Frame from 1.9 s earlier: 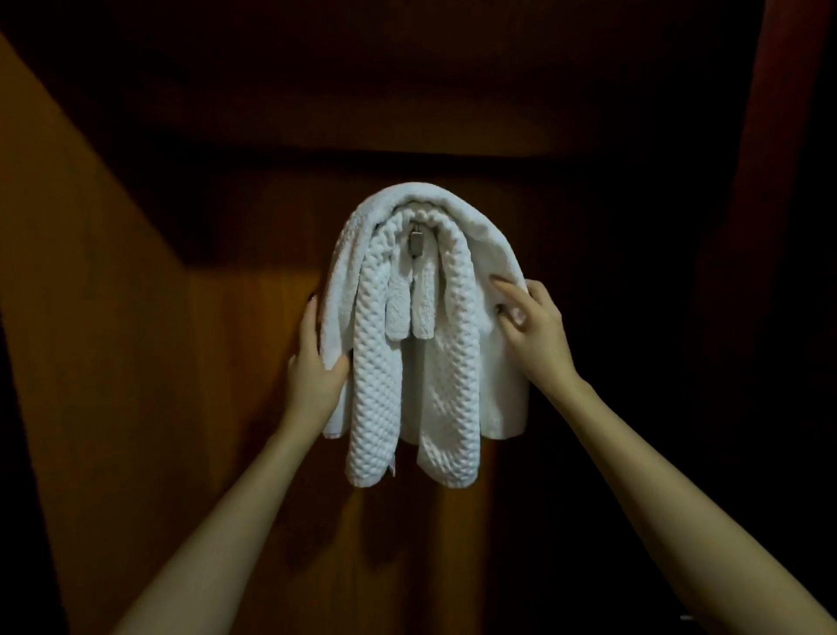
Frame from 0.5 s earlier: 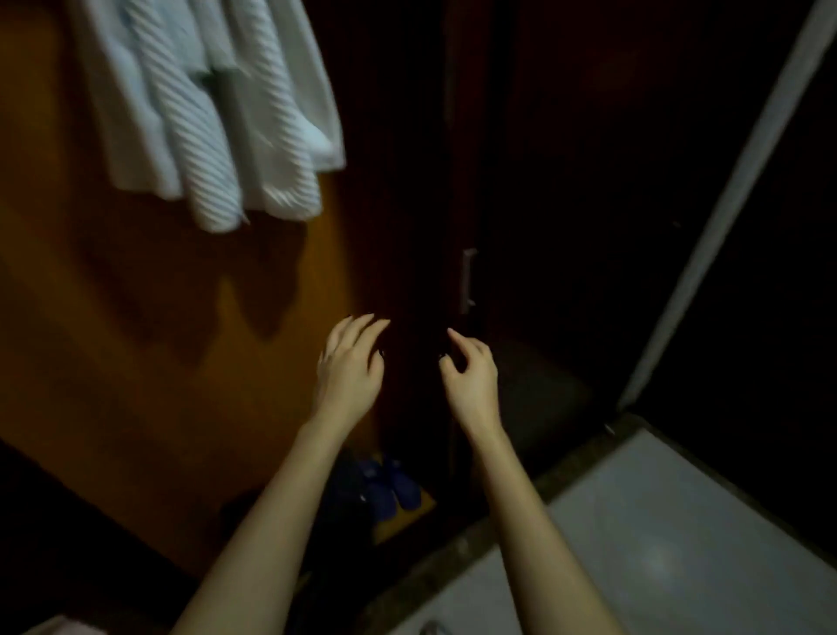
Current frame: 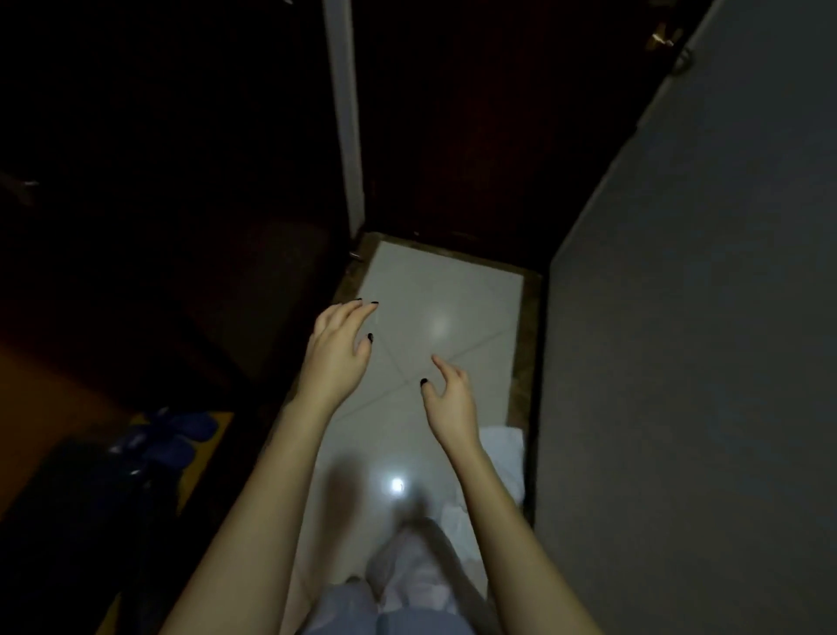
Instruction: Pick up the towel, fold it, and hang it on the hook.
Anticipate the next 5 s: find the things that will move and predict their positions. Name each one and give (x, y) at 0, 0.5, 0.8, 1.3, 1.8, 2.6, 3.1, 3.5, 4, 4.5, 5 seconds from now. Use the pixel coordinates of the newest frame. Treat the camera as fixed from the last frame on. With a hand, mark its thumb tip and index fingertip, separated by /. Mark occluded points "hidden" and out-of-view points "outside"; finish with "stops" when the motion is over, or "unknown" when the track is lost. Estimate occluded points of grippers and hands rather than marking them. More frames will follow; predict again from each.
smooth white towel: (497, 478) (497, 478) (497, 478) (497, 478) (471, 475) (457, 351) (409, 369) (334, 393) (153, 376) outside outside
left hand: (365, 334)/(370, 299) (481, 398)/(497, 383) (461, 417)/(479, 405) (456, 426)/(458, 415) (461, 426)/(459, 428) (430, 286)/(429, 278) (330, 163)/(327, 158) (274, 118)/(277, 106) outside outside outside
right hand: (425, 382)/(434, 356) (532, 418)/(539, 402) (510, 441)/(514, 422) (490, 443)/(494, 428) (489, 444)/(490, 445) (503, 355)/(511, 366) (503, 293)/(496, 283) (358, 218)/(348, 139) (147, 291)/(138, 287) (81, 306)/(68, 312) outside

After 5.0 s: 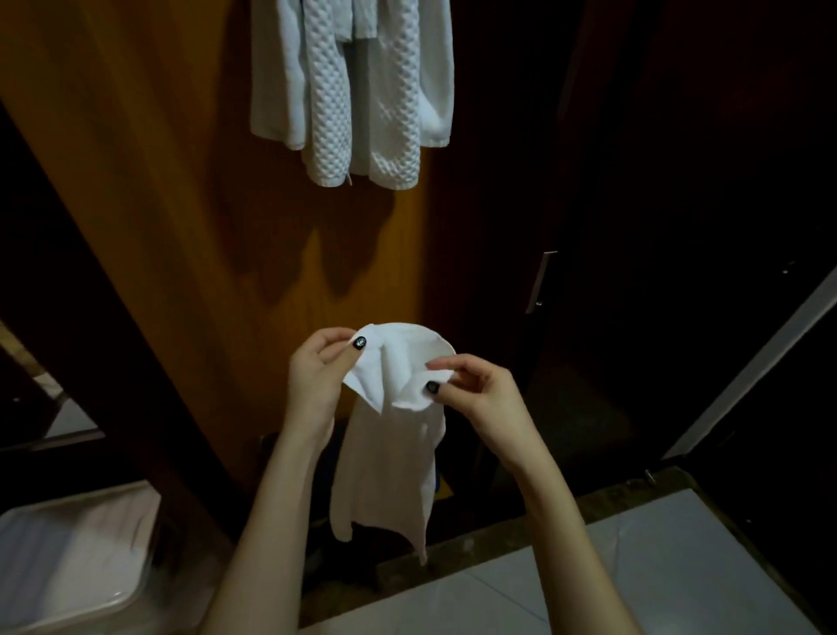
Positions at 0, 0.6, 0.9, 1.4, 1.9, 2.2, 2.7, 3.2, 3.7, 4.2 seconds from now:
smooth white towel: (390, 439) (433, 455) (437, 461) (430, 432) (437, 439) (433, 439) (414, 405) (461, 418) (466, 484) (436, 445)
left hand: (361, 341)/(358, 335) (413, 342)/(418, 334) (433, 350)/(430, 335) (428, 352)/(431, 339) (434, 348)/(431, 343) (429, 312)/(424, 310) (395, 256)/(388, 256) (409, 300)/(410, 297) (411, 351)/(435, 348) (437, 335)/(439, 317)
right hand: (430, 386)/(425, 369) (435, 365)/(438, 362) (445, 366)/(447, 366) (444, 350)/(450, 357) (450, 344)/(456, 349) (470, 344)/(481, 349) (528, 299)/(534, 314) (537, 297)/(541, 297) (532, 367)/(515, 362) (490, 376)/(480, 352)

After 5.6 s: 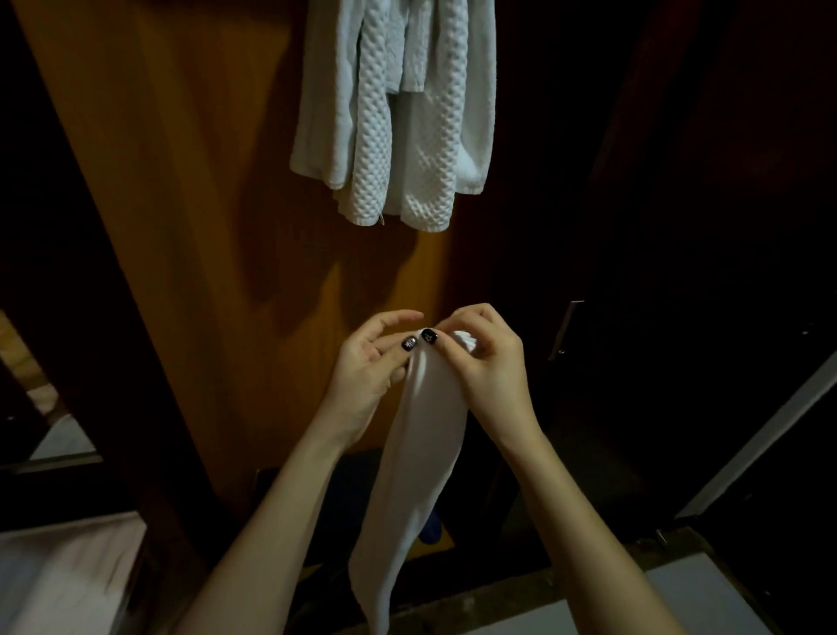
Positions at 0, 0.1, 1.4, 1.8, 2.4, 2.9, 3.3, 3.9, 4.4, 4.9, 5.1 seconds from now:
smooth white towel: (412, 465) (418, 463) (527, 443) (583, 376) (644, 318) (678, 317) (730, 307) (789, 324) (788, 323) (795, 329) (787, 331)
left hand: (421, 340)/(422, 313) (432, 355)/(424, 319) (510, 359)/(533, 347) (589, 256)/(600, 236) (654, 197)/(640, 156) (646, 304)/(625, 259) (711, 295)/(732, 257) (781, 302)/(764, 280) (793, 315)/(780, 289) (749, 322)/(765, 303) (750, 328)/(782, 313)
right hand: (430, 330)/(431, 335) (432, 332)/(436, 336) (577, 275)/(592, 279) (632, 277)/(637, 235) (698, 195)/(700, 159) (751, 154)/(762, 109) (829, 120)/outside outside outside outside outside

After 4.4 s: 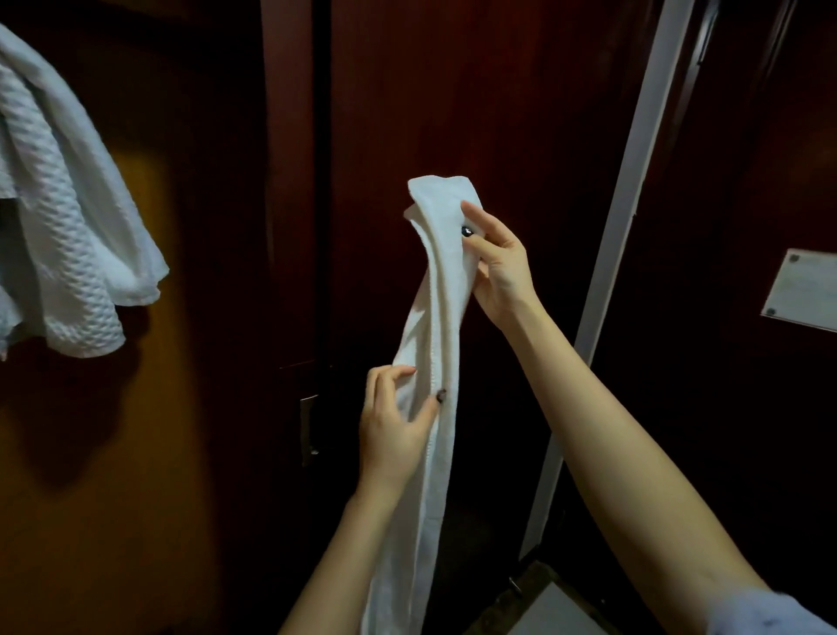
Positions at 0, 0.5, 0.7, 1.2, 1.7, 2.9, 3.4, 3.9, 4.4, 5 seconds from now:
smooth white towel: (430, 399) (440, 401) (436, 404) (442, 418) (428, 447) (238, 432) (153, 466) outside outside outside
left hand: (432, 391)/(418, 368) (413, 401)/(412, 383) (415, 407)/(428, 390) (421, 444)/(443, 423) (438, 414)/(430, 395) (208, 429)/(190, 356) (109, 581)/(116, 534) outside outside outside
right hand: (457, 243)/(456, 211) (450, 237)/(450, 201) (455, 236)/(455, 197) (458, 254)/(465, 210) (487, 297)/(481, 281) (271, 370)/(234, 345) (201, 431)/(154, 393) (160, 420)/(142, 407) (25, 143)/outside outside

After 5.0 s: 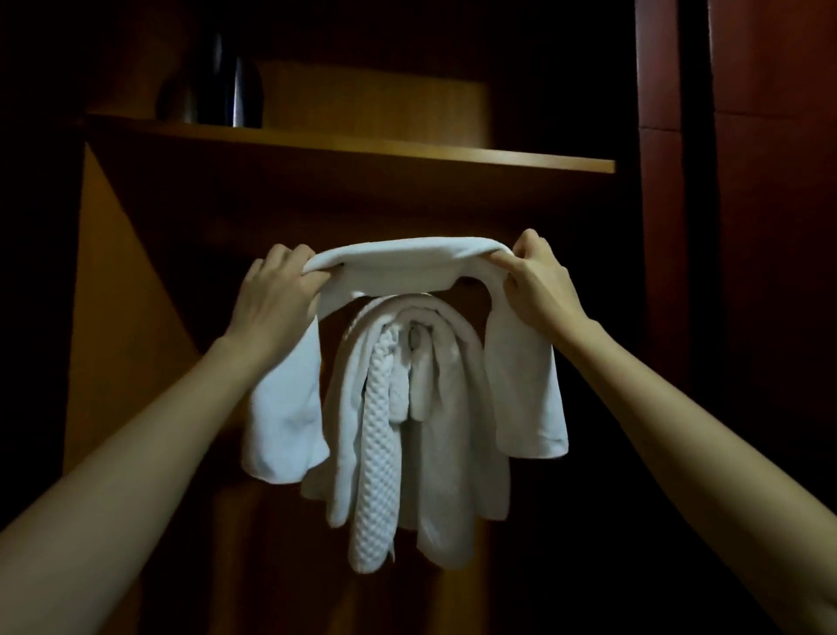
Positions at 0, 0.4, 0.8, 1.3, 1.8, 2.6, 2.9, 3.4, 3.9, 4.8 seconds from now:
smooth white towel: (408, 262) (410, 268) (421, 292) (416, 287) (411, 289) (414, 292) (415, 292) (519, 490) stops
left hand: (308, 289)/(313, 277) (318, 302)/(340, 283) (327, 349)/(361, 315) (362, 312)/(376, 283) (340, 358)/(353, 328) (339, 472)/(342, 434) (346, 528)/(345, 477) outside unknown
right hand: (523, 275)/(490, 255) (511, 273)/(481, 246) (515, 348)/(486, 312) (484, 323)/(456, 301) (463, 331)/(455, 296) (521, 476)/(500, 441) (510, 518)/(481, 478) outside unknown

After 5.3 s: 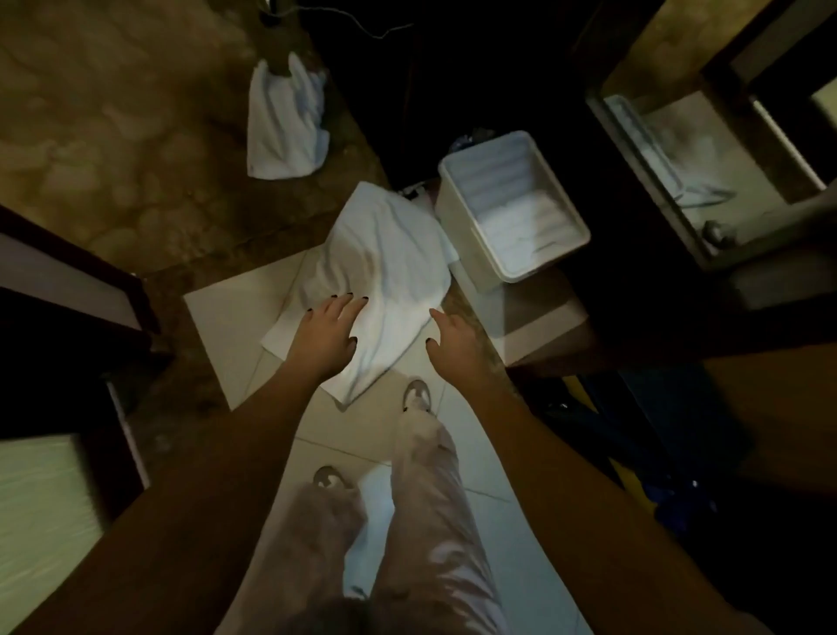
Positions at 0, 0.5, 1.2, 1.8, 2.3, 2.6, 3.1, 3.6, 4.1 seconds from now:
white waffle-textured towel: (373, 281) (373, 281) (372, 286) (373, 277) (396, 283) (438, 329) (558, 361) (676, 400) (733, 586)
left hand: (352, 336)/(359, 294) (313, 363)/(311, 335) (318, 389)/(319, 371) (325, 305)/(329, 299) (377, 195)/(383, 189) (479, 224)/(498, 224) unknown
right hand: (433, 338)/(436, 307) (352, 350)/(349, 334) (341, 388)/(338, 381) (376, 304)/(370, 295) (471, 223)/(466, 192) (592, 274)/(581, 264) outside outside unknown

